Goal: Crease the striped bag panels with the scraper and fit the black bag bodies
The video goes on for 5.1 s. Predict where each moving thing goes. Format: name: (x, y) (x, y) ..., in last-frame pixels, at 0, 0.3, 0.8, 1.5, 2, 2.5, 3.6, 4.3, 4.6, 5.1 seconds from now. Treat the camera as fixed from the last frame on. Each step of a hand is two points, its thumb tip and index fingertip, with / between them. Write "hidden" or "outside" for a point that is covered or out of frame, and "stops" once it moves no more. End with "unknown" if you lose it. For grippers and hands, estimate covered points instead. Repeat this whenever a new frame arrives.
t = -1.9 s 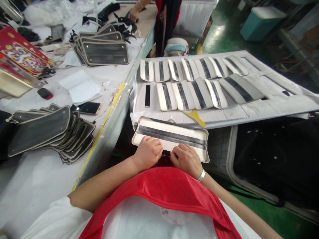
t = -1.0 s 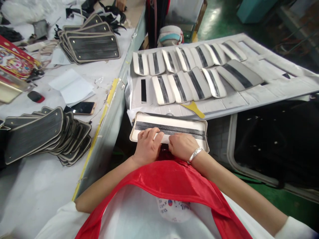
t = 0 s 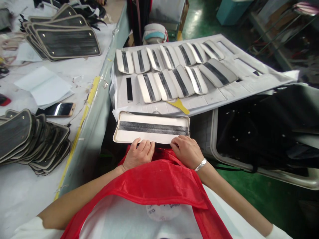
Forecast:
left hand: (151, 149)/(156, 143) (156, 149)/(161, 144) (164, 151)/(168, 146) (158, 150)/(162, 141) (123, 145)/(124, 142) (123, 138)/(123, 140) (124, 138)/(114, 121) (108, 143)/(97, 133) (105, 147)/(95, 137) unknown
right hand: (172, 143)/(173, 147) (172, 142)/(173, 146) (179, 148)/(181, 145) (177, 143)/(174, 136) (135, 146)/(136, 143) (135, 138)/(138, 140) (155, 148)/(147, 141) (175, 137)/(175, 122) (189, 108)/(191, 105) (181, 105)/(184, 104)

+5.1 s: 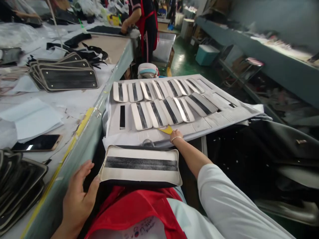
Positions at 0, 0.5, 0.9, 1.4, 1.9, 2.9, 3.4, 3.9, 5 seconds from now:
yellow plastic scraper: (168, 131) (184, 144) (183, 162) (198, 166) (195, 191) (181, 159) (182, 159) (181, 159) (179, 165)
right hand: (170, 134)/(172, 133) (187, 150)/(186, 152) (189, 160)/(187, 161) (198, 157)/(192, 160) (192, 179)/(187, 190) (180, 146)/(181, 154) (178, 146)/(180, 152) (176, 147)/(178, 151) (174, 150)/(178, 156)

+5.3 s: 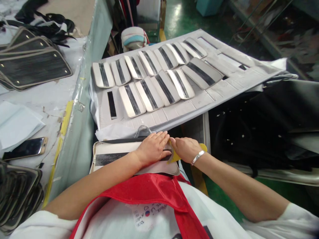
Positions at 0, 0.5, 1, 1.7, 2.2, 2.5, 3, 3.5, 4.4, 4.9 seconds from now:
yellow plastic scraper: (176, 152) (177, 155) (180, 166) (185, 186) (186, 184) (183, 178) (181, 178) (179, 177) (177, 184) (183, 179)
left hand: (170, 153)/(169, 136) (165, 153)/(165, 138) (162, 152)/(159, 138) (166, 181)/(169, 172) (164, 178)/(169, 172) (162, 176)/(168, 171) (161, 174)/(166, 171) (158, 174)/(166, 171) (186, 171)/(187, 164) (193, 159)/(186, 156)
right hand: (170, 139)/(175, 146) (173, 148)/(175, 147) unknown

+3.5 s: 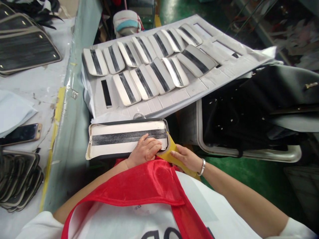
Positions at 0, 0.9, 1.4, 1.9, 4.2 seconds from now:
yellow plastic scraper: (173, 153) (171, 158) (176, 153) (168, 157) (101, 124)
left hand: (154, 151)/(161, 148) (179, 146)/(180, 141) (186, 138)/(179, 136) (162, 131)/(161, 116) (92, 127)/(111, 131)
right hand: (170, 152)/(168, 152) (167, 151)/(165, 153) (172, 157)/(170, 155) (163, 163)/(164, 162) (101, 128)/(105, 126)

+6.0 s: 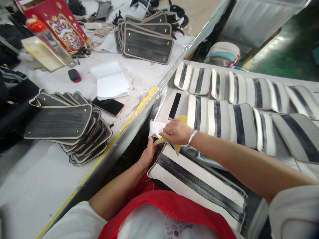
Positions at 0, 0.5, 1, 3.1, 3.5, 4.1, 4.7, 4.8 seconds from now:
black bag body with striped white base panel: (198, 185) (200, 186) (201, 186) hidden hidden (196, 195) (197, 193) (198, 193)
yellow plastic scraper: (174, 138) (175, 136) (174, 137) hidden hidden (178, 192) (176, 193) (175, 202)
left hand: (151, 135)/(169, 143) (159, 142)/(163, 147) (159, 144)/(162, 149) unknown

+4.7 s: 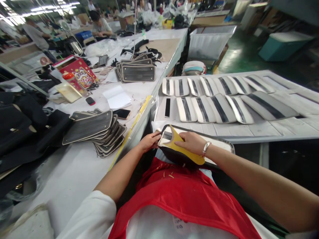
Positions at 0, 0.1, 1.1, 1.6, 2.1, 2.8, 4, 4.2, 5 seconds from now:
black bag body with striped white base panel: (196, 147) (197, 147) (193, 144) (193, 142) (195, 142) (196, 141) (201, 143) (203, 144) (194, 142)
yellow plastic scraper: (180, 145) (181, 148) (150, 149) (151, 149) (153, 148) (155, 148) (170, 149) (172, 149) (188, 130)
left hand: (162, 136)/(163, 132) (162, 135)/(163, 132) (156, 132)/(164, 132) (160, 133)/(166, 133) (161, 133)/(164, 132) (162, 132)/(166, 130) (172, 134)/(170, 123) (176, 134)/(175, 124) (162, 131)/(164, 128)
right hand: (174, 142)/(180, 145) (174, 144)/(179, 148) (151, 150)/(150, 151) (153, 150)/(151, 151) (155, 147)/(152, 151) (157, 147)/(154, 151) unknown

